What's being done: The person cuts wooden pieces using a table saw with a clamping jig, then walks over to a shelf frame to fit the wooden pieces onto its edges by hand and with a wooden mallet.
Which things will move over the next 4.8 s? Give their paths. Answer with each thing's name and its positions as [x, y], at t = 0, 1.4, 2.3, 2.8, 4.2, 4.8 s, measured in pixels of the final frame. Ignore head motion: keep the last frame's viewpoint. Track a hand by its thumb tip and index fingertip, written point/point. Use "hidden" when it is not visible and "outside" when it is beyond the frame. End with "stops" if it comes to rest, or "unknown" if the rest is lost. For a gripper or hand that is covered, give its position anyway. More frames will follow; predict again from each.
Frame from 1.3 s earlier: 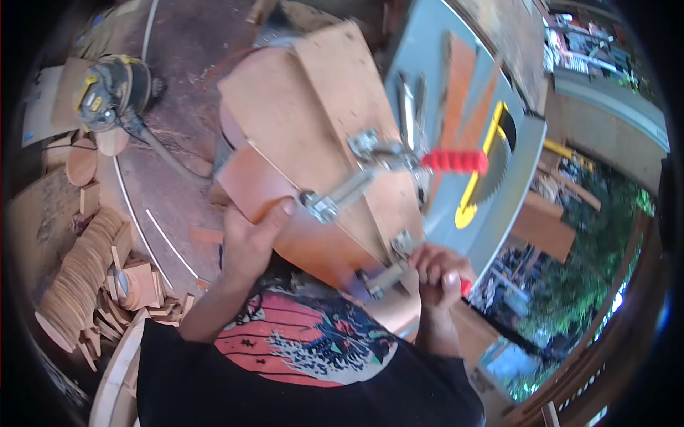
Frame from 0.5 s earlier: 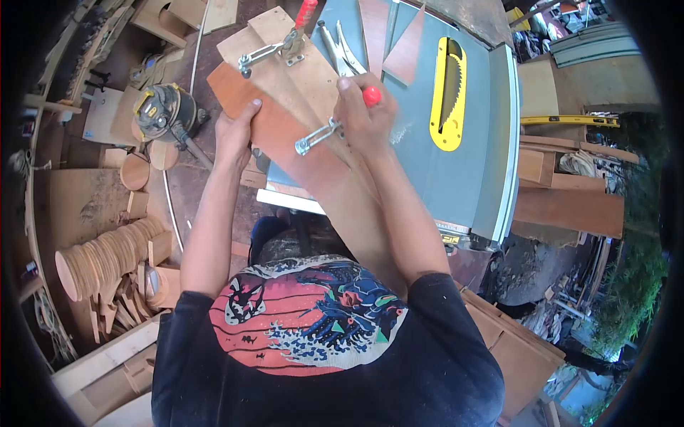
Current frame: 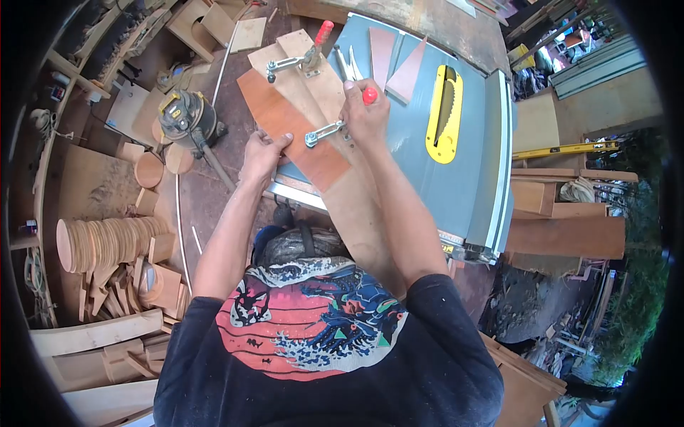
plywood jig with red toggle clamps: [344, 158] [346, 156] [346, 158] [331, 125] [282, 62] [285, 63]
tapered orange wooden piece: [294, 128] [292, 126] [293, 127] [288, 121] [260, 83] [265, 88]
left hand: [289, 134]/[277, 132] [289, 129]/[281, 130] [289, 130]/[276, 130] [260, 101]/[257, 104] [262, 74]/[263, 79] [264, 79]/[264, 85]
right hand: [347, 83]/[348, 94] [352, 80]/[348, 92] [340, 87]/[343, 96] [344, 61]/[336, 50] [308, 47]/[315, 45] [309, 39]/[312, 51]

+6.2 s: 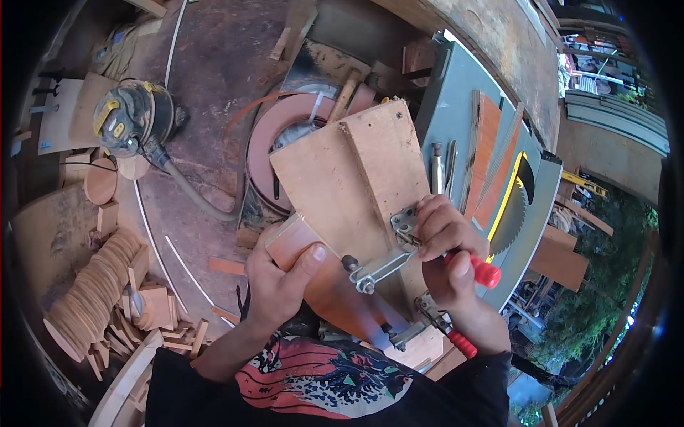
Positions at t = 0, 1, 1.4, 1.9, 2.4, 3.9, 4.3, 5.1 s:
plywood jig with red toggle clamps: [369, 235] [384, 281] [394, 304] [401, 318] [392, 307] [417, 324] [405, 364] [421, 346]
tapered orange wooden piece: [329, 290] [342, 302] [357, 340] [358, 343] [346, 307] [371, 326] [370, 371] [422, 323]
left hand: [320, 247]/[307, 227] [318, 248]/[306, 223] [343, 326]/[347, 289] [336, 313]/[342, 282] [322, 261]/[317, 229] [354, 305]/[346, 287] [375, 387]/[373, 375] [353, 291]/[360, 276]
right hand: [451, 268]/[424, 257] [512, 223]/[481, 262] [508, 226]/[480, 261] [494, 238]/[465, 270] [486, 250]/[459, 279] [428, 364]/[425, 348] [408, 396]/[413, 382] [382, 415]/[382, 403]

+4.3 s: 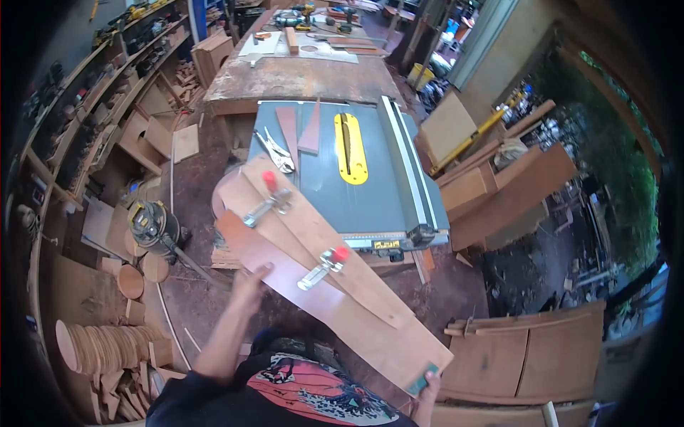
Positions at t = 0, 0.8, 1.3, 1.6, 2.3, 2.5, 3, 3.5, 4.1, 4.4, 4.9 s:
plywood jig with red toggle clamps: [326, 272] [398, 302] [401, 302] [402, 301] [395, 291] [391, 284] [389, 267] [388, 256] [391, 238] [389, 228] [384, 211]
tapered orange wooden piece: [278, 272] [372, 271] [375, 268] [376, 265] [371, 250] [368, 245] [366, 222] [365, 212] [363, 197] [362, 185] [358, 173]
left hand: [268, 263]/[269, 259] [279, 249]/[296, 255] [275, 248]/[293, 250] [300, 256]/[302, 251] [353, 274]/[343, 241] [353, 269]/[343, 236] [351, 244]/[343, 215] [351, 232]/[340, 203] [347, 218]/[338, 189] [346, 217]/[340, 188] [329, 225]/[329, 199]
right hand: [427, 374]/[429, 358] [411, 422]/[413, 411] [411, 419]/[413, 409] [411, 418]/[413, 407] [409, 400]/[410, 392] [408, 396]/[409, 388] [408, 378]/[406, 370] [406, 366]/[406, 359] [405, 350]/[405, 345] [405, 337]/[404, 334] [402, 313]/[402, 310]

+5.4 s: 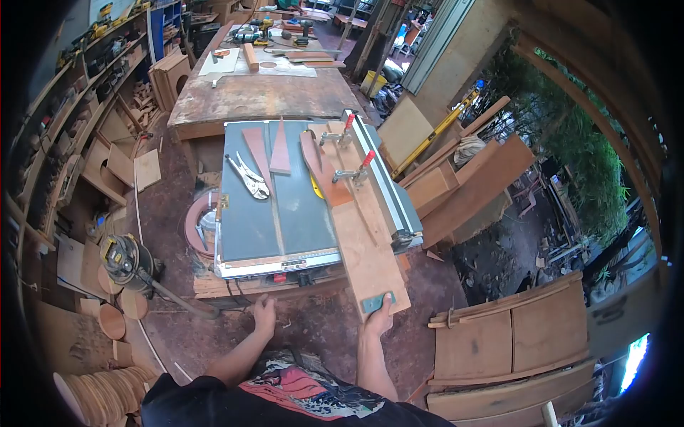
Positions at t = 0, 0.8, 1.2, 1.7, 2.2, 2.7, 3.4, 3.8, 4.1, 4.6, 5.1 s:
plywood jig with red toggle clamps: [356, 208] [352, 190] [350, 185] [348, 181] [347, 177] [349, 183] [363, 235] [376, 293] [375, 315] [355, 323] [293, 247]
tapered orange wooden piece: [331, 181] [327, 169] [324, 163] [323, 160] [322, 154] [326, 159] [345, 213] [358, 270] [361, 298] [331, 315] [264, 255]
left hand: [273, 300]/[268, 293] [258, 276]/[273, 285] [258, 276]/[276, 283] [257, 278]/[277, 281] [256, 276]/[277, 280] [244, 301]/[256, 310] [249, 325]/[254, 328] [303, 322]/[307, 323] [360, 304]/[363, 305] [341, 331]/[339, 330] [264, 283]/[256, 253]
right hand: [388, 295]/[387, 294] [381, 272]/[379, 275] [378, 264]/[374, 269] [376, 258]/[373, 263] [372, 248]/[369, 254] [374, 253]/[368, 261] [396, 324]/[392, 327] [409, 385]/[407, 381] [413, 408]/[411, 402] [430, 397]/[429, 390] [402, 294]/[406, 292]

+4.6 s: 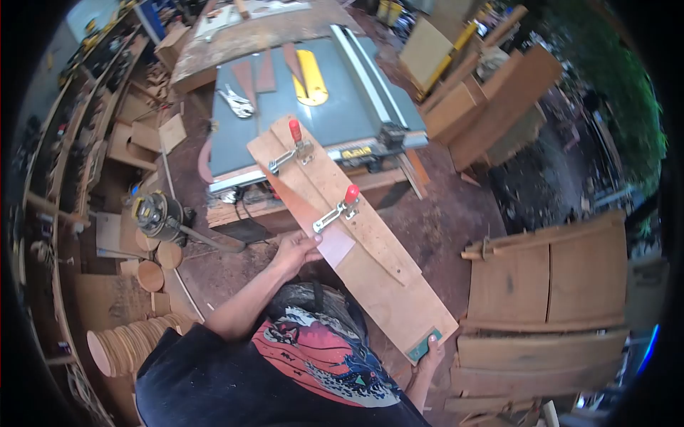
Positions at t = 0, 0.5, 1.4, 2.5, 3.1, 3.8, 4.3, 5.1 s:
plywood jig with red toggle clamps: [351, 235] [280, 156] [262, 143] [264, 156] [264, 156] hidden hidden hidden
tapered orange wooden piece: [310, 219] [241, 162] [213, 151] [508, 186] [477, 85] outside outside outside
left hand: [318, 236]/[319, 236] [235, 185]/[226, 157] [223, 162]/[218, 140] [490, 178]/[480, 151] [465, 89]/[462, 83] outside outside outside
right hand: [431, 335]/[434, 326] [394, 195]/[403, 195] [152, 110]/[151, 98] [508, 201]/[505, 197] [489, 85]/[482, 75] outside [405, 22]/[407, 24] outside

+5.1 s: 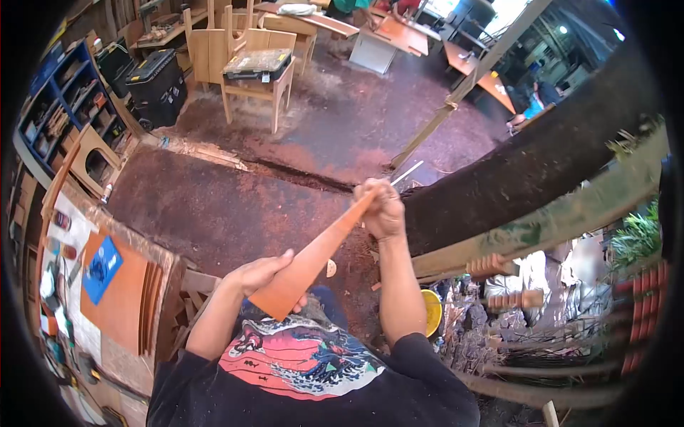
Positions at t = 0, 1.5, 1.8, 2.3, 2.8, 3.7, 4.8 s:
tapered orange wooden piece: [305, 267] [420, 54] [436, 47] [458, 49] [473, 50] [457, 33] [463, 36]
thin pale edge strip: hidden [437, 64] [449, 57] hidden hidden hidden hidden
left hand: [286, 247]/[308, 284] [420, 51]/[422, 58] [433, 41]/[438, 50] [449, 36]/[451, 45] [453, 48]/[452, 52] [452, 27]/[449, 29] [460, 33]/[460, 34]
right hand: [384, 190]/[373, 187] [438, 67]/[435, 69] [447, 53]/[449, 51] [458, 48]/[457, 51] [476, 50]/[471, 51] [462, 36]/[460, 32] [464, 38]/[465, 38]

